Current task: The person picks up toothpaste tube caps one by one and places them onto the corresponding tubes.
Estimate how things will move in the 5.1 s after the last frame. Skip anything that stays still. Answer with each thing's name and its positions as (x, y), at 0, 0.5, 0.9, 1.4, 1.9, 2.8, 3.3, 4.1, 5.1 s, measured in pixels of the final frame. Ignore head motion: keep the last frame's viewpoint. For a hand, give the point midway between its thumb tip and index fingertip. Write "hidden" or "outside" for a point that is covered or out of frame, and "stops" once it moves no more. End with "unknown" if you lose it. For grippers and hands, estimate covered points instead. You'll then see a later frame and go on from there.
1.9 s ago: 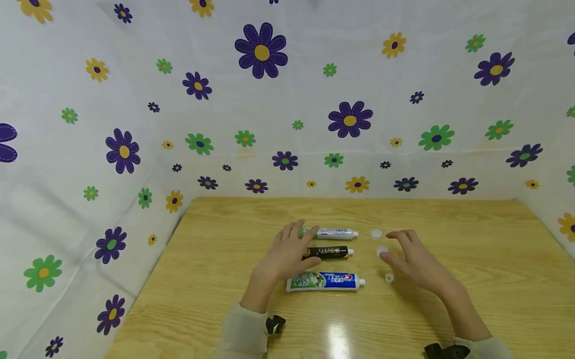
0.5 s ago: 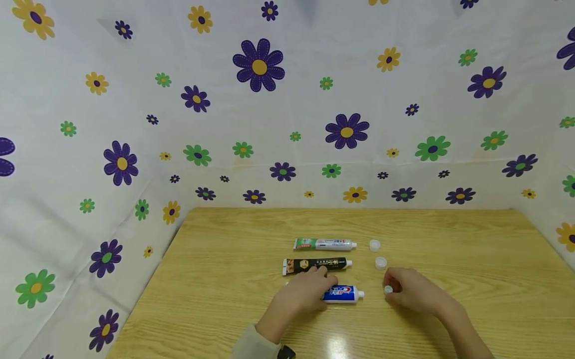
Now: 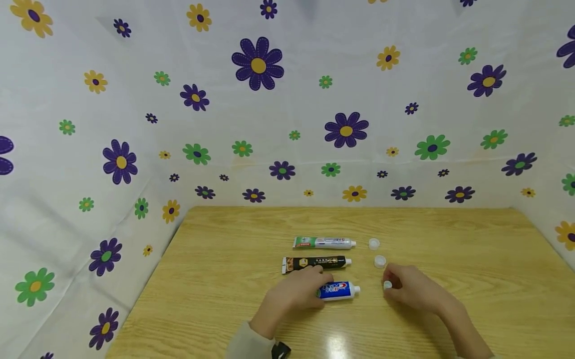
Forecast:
blue and green Crest toothpaste tube: (323, 292) (309, 265) (307, 251) (311, 246) (313, 249) (314, 250) (319, 254) stops
small white toothpaste cap: (387, 285) (384, 278) (379, 251) (374, 238) (370, 234) (370, 236) (369, 241) (363, 246) (361, 248)
left hand: (319, 287) (307, 260) (306, 246) (311, 240) (307, 244) (306, 247) (315, 249) stops
right hand: (369, 282) (366, 273) (359, 249) (361, 236) (354, 230) (355, 234) (357, 237) (351, 242) (349, 243)

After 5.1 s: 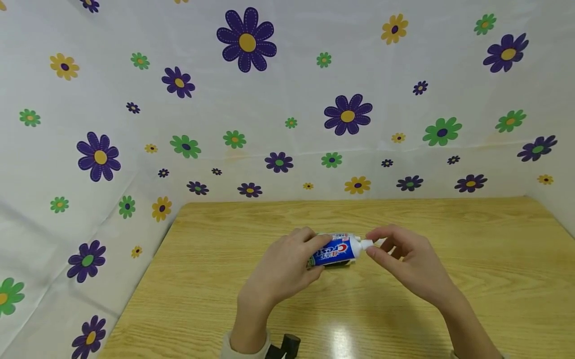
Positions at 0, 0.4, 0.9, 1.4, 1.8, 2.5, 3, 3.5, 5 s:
small white toothpaste cap: (367, 244) (367, 245) (367, 246) (367, 248) (367, 251) (370, 252) stops
right hand: (354, 240) (352, 242) (352, 242) (351, 246) (354, 244) (355, 250) (354, 251) (353, 251) (355, 244)

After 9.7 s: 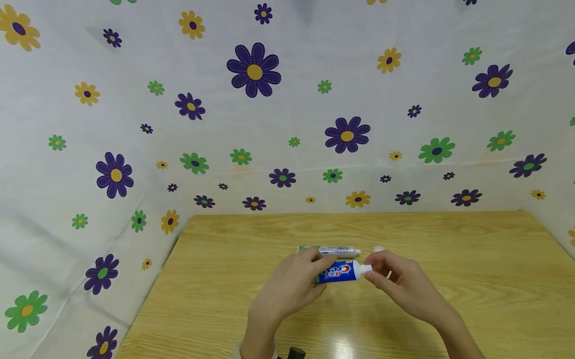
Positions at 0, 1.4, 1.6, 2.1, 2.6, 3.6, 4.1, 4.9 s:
blue and green Crest toothpaste tube: (322, 272) (326, 269) (325, 270) (327, 270) (328, 270) (329, 270) (331, 265) (329, 261)
small white toothpaste cap: (367, 269) (371, 268) (371, 267) (372, 267) (373, 268) (376, 264) (382, 260) (379, 260)
left hand: (321, 268) (324, 265) (324, 265) (325, 265) (328, 264) (330, 264) (308, 265) (302, 261)
right hand: (351, 264) (358, 265) (358, 265) (358, 263) (354, 267) (359, 262) (365, 254) (363, 257)

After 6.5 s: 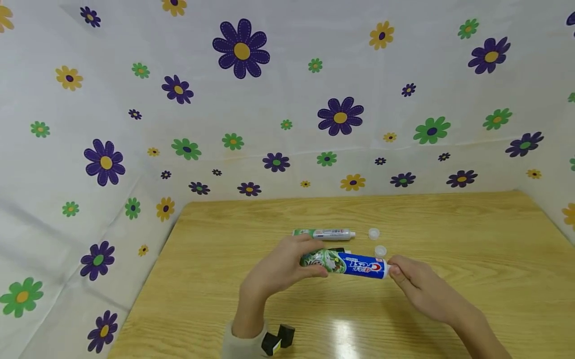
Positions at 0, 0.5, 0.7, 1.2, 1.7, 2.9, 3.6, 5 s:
blue and green Crest toothpaste tube: (343, 263) (346, 274) (352, 275) (334, 306) (339, 293) (341, 288) stops
small white toothpaste cap: (391, 269) (393, 271) (399, 269) (372, 319) (377, 300) hidden (382, 286) (382, 285)
black toothpaste tube: (329, 249) (329, 249) (329, 249) (329, 249) (329, 249) (329, 249) (329, 249) (314, 261)
left hand: (318, 257) (318, 274) (321, 277) (306, 289) (310, 281) (312, 283) (306, 282) (295, 253)
right hand: (373, 267) (378, 269) (385, 268) (365, 275) (364, 284) (363, 288) (375, 260) (365, 247)

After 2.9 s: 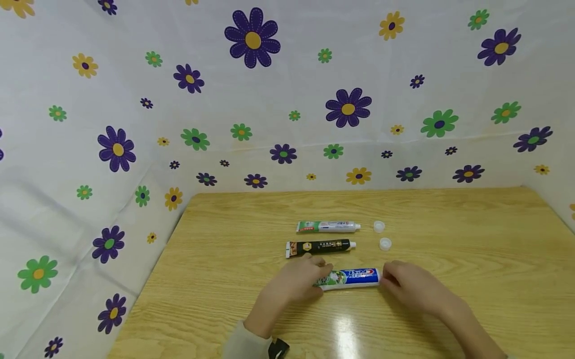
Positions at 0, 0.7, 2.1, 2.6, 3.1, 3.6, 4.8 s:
black toothpaste tube: (320, 247) (320, 247) (320, 248) (321, 247) (322, 246) (323, 246) (333, 238)
left hand: (316, 273) (310, 272) (300, 244) (300, 244) (301, 242) (304, 244) (306, 234)
right hand: (367, 278) (380, 251) (369, 239) (370, 240) (373, 236) (372, 233) (368, 234)

